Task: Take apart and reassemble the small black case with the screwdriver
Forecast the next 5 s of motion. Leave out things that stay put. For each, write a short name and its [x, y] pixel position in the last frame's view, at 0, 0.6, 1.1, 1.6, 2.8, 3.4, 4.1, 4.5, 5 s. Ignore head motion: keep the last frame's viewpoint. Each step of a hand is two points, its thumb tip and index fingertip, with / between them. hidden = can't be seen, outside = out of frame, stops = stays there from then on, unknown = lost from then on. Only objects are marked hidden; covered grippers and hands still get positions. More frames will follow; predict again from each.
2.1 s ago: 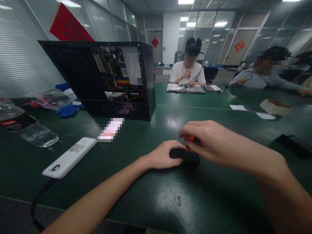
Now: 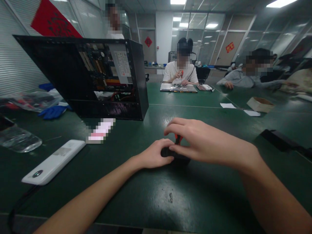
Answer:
orange and black screwdriver: [177, 141] [177, 140] [176, 138] [190, 133] [189, 135] stops
left hand: [172, 159]/[178, 150] [178, 161]/[180, 151] [180, 160]/[182, 151] [181, 161]/[185, 149] stops
right hand: [173, 145]/[167, 141] [172, 142]/[172, 143] [173, 141]/[172, 143] [190, 127]/[188, 130] [185, 131]/[185, 133] [189, 135]/[181, 131] [186, 130]/[183, 133] [186, 131]/[186, 133] [188, 132]/[185, 133]

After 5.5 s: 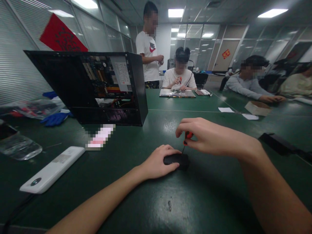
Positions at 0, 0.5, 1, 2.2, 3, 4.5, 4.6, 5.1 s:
orange and black screwdriver: [186, 142] [185, 142] [185, 144] [186, 143] [214, 148] [209, 148] [209, 147] [213, 156]
left hand: [179, 165]/[183, 155] [179, 166]/[182, 155] [184, 167]/[184, 155] [186, 168]/[186, 156] [186, 169]/[188, 155] [180, 165]/[182, 155] stops
right hand: [186, 140]/[179, 140] [187, 144]/[179, 144] [184, 144]/[177, 144] [182, 136]/[184, 134] [219, 134]/[221, 140] [215, 132]/[215, 139] [212, 133]/[214, 139] [215, 160]/[219, 157]

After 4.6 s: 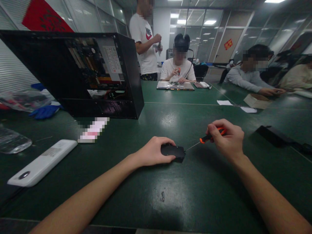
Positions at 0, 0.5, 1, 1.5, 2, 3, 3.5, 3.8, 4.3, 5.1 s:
orange and black screwdriver: [204, 140] [208, 149] [207, 154] [204, 148] [206, 153] [206, 146] [206, 157] [207, 155] [199, 145] [203, 156]
right hand: [208, 126]/[210, 131] [210, 153]/[214, 150] [208, 158]/[208, 157] [206, 148]/[211, 147] [206, 156]/[211, 160] [205, 149]/[211, 151] [206, 162]/[206, 161] [210, 155]/[210, 156] [200, 144]/[205, 147] [203, 159]/[202, 157]

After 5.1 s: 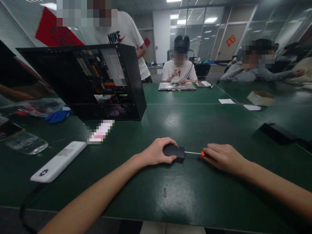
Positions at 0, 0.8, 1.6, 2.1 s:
orange and black screwdriver: [203, 154] [192, 155] [198, 152] [207, 152]
left hand: [175, 159]/[177, 149] [176, 160]/[178, 149] [163, 158]/[167, 148] [163, 157]/[167, 147]
right hand: [204, 157]/[203, 155] [191, 159]/[193, 157] [197, 155]/[199, 152] [204, 155]/[211, 156]

